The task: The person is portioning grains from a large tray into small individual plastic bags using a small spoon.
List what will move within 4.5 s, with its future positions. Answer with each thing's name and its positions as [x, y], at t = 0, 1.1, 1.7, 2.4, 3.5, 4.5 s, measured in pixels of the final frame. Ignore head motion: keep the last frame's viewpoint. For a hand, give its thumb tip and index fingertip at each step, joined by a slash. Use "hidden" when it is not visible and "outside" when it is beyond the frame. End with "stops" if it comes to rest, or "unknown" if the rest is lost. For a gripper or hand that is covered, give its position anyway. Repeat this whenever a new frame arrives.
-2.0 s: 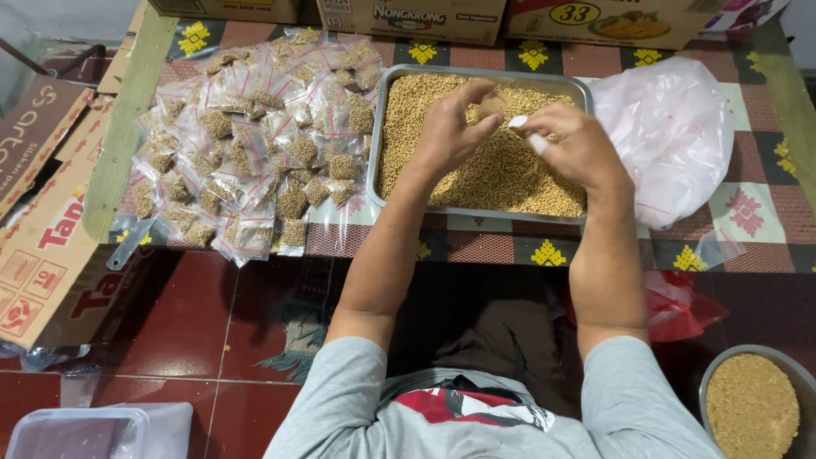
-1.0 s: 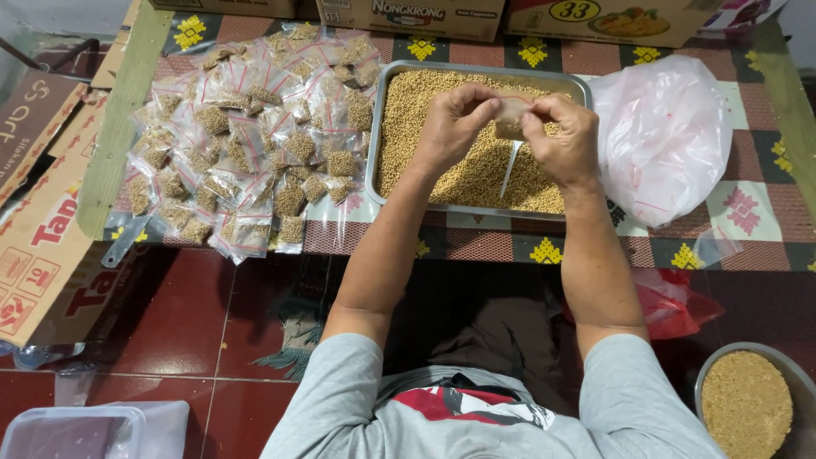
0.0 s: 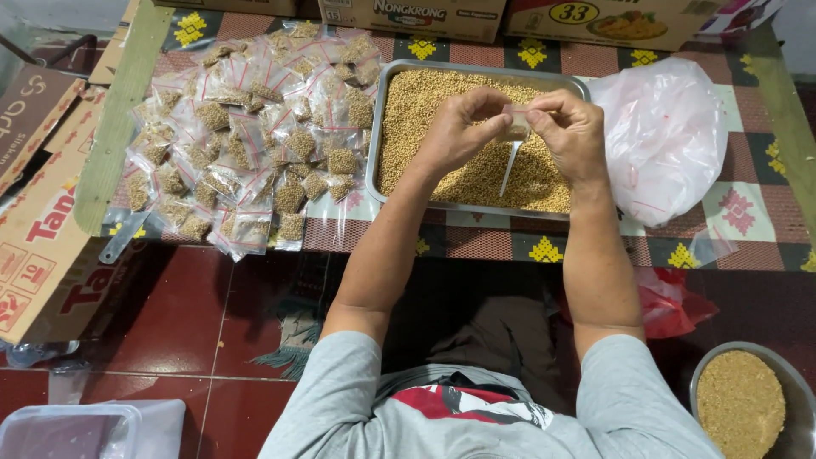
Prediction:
small clear zip bag: hidden hidden hidden hidden [696, 90] [618, 66]
left hand: [507, 124]/[509, 111] [507, 121]/[513, 119] [329, 51]/[278, 41] [407, 66]/[410, 63] [431, 81]/[432, 86] [497, 72]/[502, 66]
right hand: [527, 113]/[529, 111] [520, 115]/[518, 115] [551, 95]/[548, 85] [654, 112]/[634, 123] [698, 105]/[711, 88] [619, 66]/[631, 61]

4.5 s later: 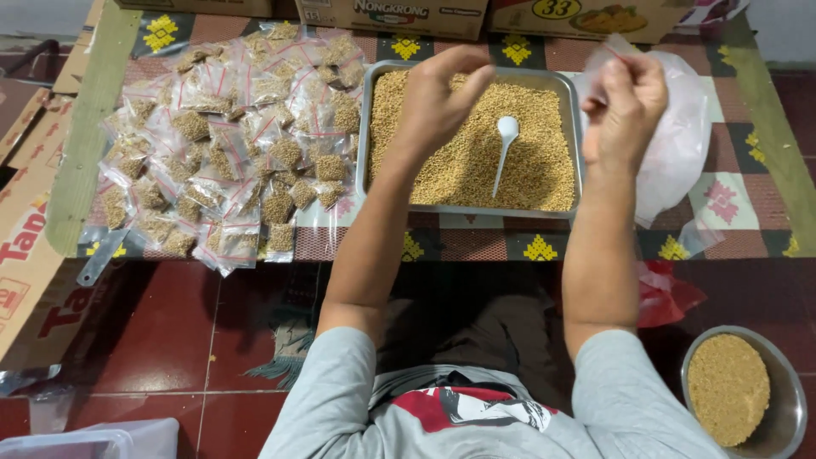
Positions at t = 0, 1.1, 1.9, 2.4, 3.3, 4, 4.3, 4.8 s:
white plastic spoon: [504, 153] [504, 153] [504, 153] [504, 153] [509, 149] [562, 88] [548, 100] [561, 83]
small clear zip bag: [608, 64] [521, 85] [516, 93] [506, 103] [482, 74] [478, 79] [481, 83] [482, 95]
left hand: [488, 71]/[494, 65] [510, 89]/[512, 101] [507, 95]/[503, 109] [524, 114]/[517, 83] [492, 77]/[487, 58] [492, 80]/[483, 61] [486, 90]/[486, 68] [484, 107]/[481, 90]
right hand: [610, 63]/[621, 59] [540, 84]/[532, 79] [519, 98]/[515, 98] [523, 86]/[526, 103] [539, 163]/[503, 164] [577, 80]/[570, 71] [555, 95]/[551, 94] [576, 75]/[572, 70]

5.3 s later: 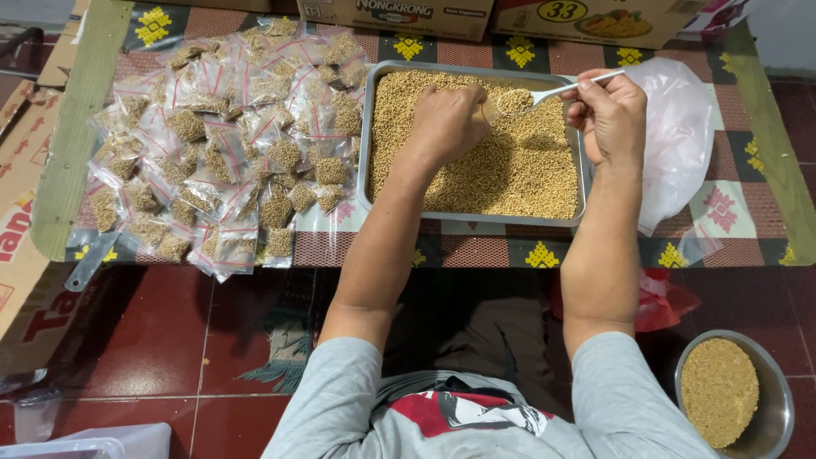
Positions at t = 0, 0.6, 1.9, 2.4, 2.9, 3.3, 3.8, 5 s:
white plastic spoon: [558, 89] [562, 91] [495, 164] stops
small clear zip bag: [483, 112] [486, 112] [502, 96] [515, 101] [518, 92] [526, 99] stops
left hand: [479, 124]/[480, 109] [488, 115]/[481, 112] [497, 104]/[505, 83] [513, 106]/[517, 91] [518, 102]/[516, 90] [519, 105]/[521, 98] [519, 121]/[523, 120] [512, 112]/[515, 112]
right hand: [583, 83]/[582, 77] [579, 83]/[579, 77] [508, 138]/[508, 107] [501, 125]/[505, 105] [523, 102]/[522, 98] [534, 98]/[531, 96] [542, 93]/[544, 91] [556, 88]/[548, 95]

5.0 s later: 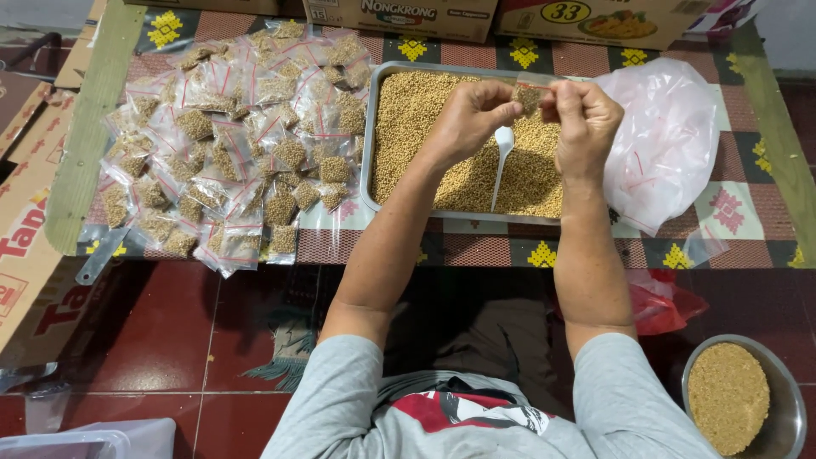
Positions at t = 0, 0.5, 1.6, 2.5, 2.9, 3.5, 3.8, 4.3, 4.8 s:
small clear zip bag: [532, 94] [524, 103] [524, 112] [399, 42] hidden hidden hidden hidden hidden
left hand: [516, 110]/[519, 110] [515, 97]/[522, 89] [522, 108]/[526, 110] [398, 40]/[401, 46] [345, 42]/[333, 28] [354, 43]/[357, 42] [356, 42]/[359, 41] [361, 41]/[366, 40] [369, 39]/[372, 38]
right hand: [560, 87]/[552, 93] [538, 92]/[538, 100] [535, 107]/[533, 109] [555, 87]/[550, 86] [692, 76]/[677, 82] [626, 140]/[614, 129] [650, 114]/[645, 110] [675, 90]/[670, 101] [726, 77]/[712, 80]

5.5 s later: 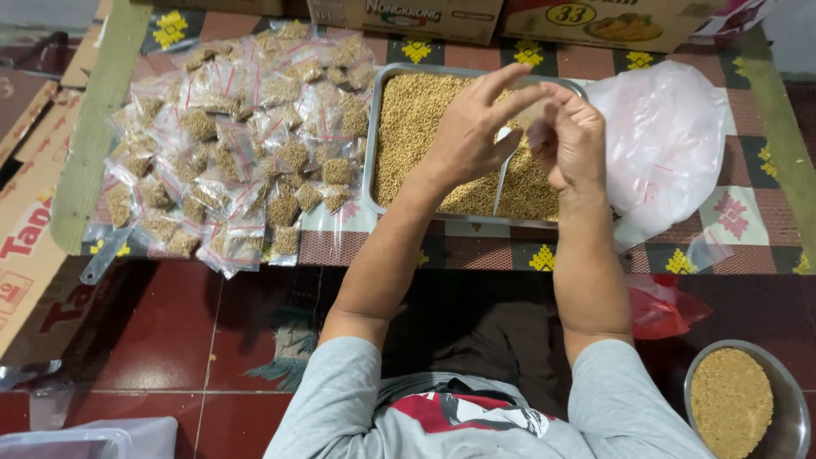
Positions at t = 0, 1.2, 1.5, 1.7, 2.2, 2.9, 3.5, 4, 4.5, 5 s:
small clear zip bag: [535, 112] [525, 108] [518, 114] [521, 114] [515, 132] [513, 128] [505, 120] stops
left hand: [519, 128]/[547, 88] [516, 123]/[516, 113] [508, 111]/[509, 121] [507, 110]/[506, 123] [504, 130]/[509, 128] [499, 123]/[501, 125] [515, 139]/[506, 94] [511, 136]/[505, 108] [514, 127]/[506, 105] [517, 131]/[510, 126]
right hand: [549, 97]/[538, 86] [537, 103]/[528, 116] [544, 102]/[528, 110] [546, 104]/[534, 103] [524, 117]/[522, 129] [530, 117]/[521, 129] [515, 126]/[507, 134] [514, 126]/[508, 135] [521, 124]/[512, 123] [511, 134]/[510, 130]

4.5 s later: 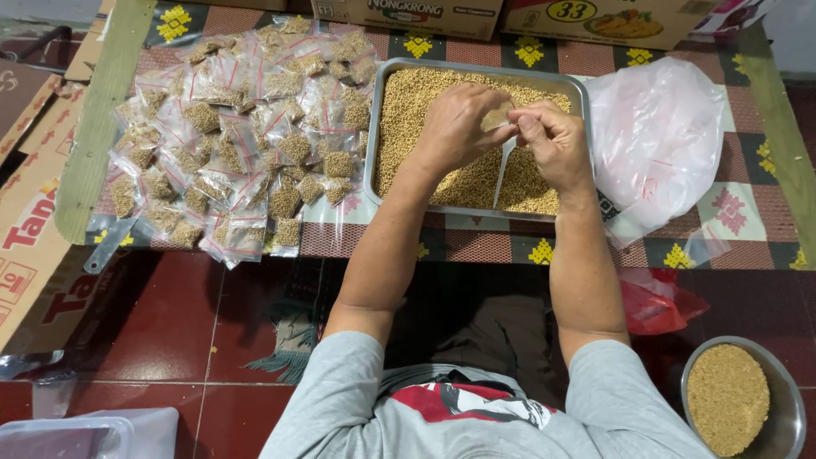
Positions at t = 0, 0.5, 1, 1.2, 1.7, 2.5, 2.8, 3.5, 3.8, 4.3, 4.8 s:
white plastic spoon: [502, 164] [502, 164] [502, 164] [502, 164] [502, 164] [502, 164] [502, 160] [555, 110] [545, 122] [546, 114] [534, 109]
small clear zip bag: [501, 117] [503, 120] [508, 122] [505, 130] [499, 128] [477, 104] [474, 97] [476, 102] [478, 109] [476, 121] [492, 126]
left hand: [512, 123]/[505, 102] [515, 127]/[509, 123] [520, 124]/[524, 100] [513, 132]/[505, 133] [511, 139]/[512, 109] [491, 113]/[486, 93] [489, 107]/[484, 84] [489, 113]/[484, 90] [489, 120]/[487, 103] [484, 131]/[479, 112] [496, 144]/[486, 126]
right hand: [519, 120]/[510, 119] [510, 130]/[508, 127] [517, 133]/[513, 131] [517, 141]/[511, 140] [515, 139]/[512, 139] [520, 174]/[503, 163] [521, 186]/[495, 177] [573, 98]/[566, 94] [556, 113]/[550, 112] [570, 99]/[564, 98] [554, 94]/[552, 94]

